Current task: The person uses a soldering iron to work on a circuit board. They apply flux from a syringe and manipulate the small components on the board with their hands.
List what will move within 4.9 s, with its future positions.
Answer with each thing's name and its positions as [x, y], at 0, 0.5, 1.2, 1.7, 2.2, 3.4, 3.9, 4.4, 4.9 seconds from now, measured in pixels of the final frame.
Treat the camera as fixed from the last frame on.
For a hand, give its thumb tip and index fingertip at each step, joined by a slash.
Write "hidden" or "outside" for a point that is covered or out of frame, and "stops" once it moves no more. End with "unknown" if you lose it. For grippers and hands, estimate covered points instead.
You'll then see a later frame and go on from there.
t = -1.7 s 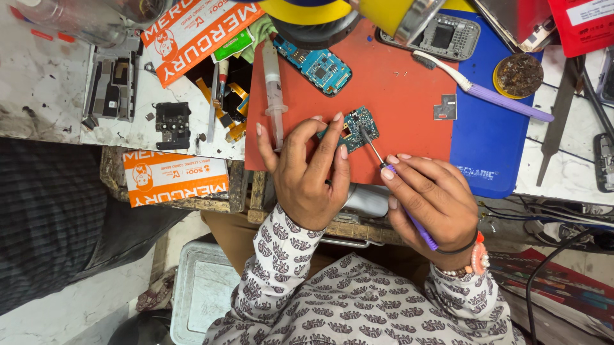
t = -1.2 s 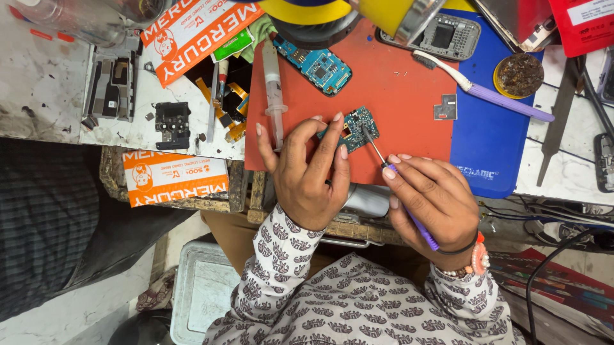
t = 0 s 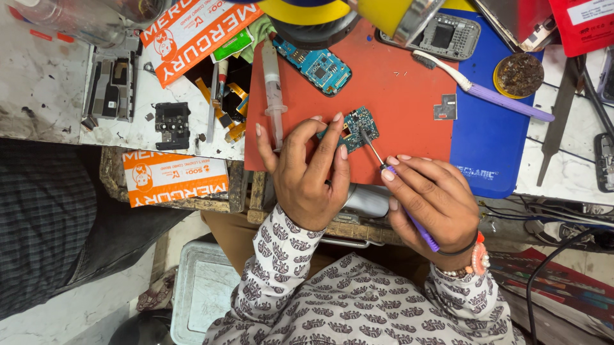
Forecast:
purple-handled soldering tool: [399, 192] [401, 191] [400, 191] [402, 189] [400, 190] [402, 191] [422, 192] [452, 185] [468, 157]
small dark green circuit board: [352, 130] [352, 130] [352, 130] [352, 130] [353, 129] [353, 128] [358, 131] [363, 131] [357, 142]
right hand: [396, 190]/[388, 168] [396, 190]/[388, 167] [396, 188]/[389, 166] [395, 190]/[388, 166] [396, 189]/[388, 166] [396, 190]/[389, 165] [412, 188]/[411, 164] [444, 183]/[443, 158] [443, 162]/[435, 135]

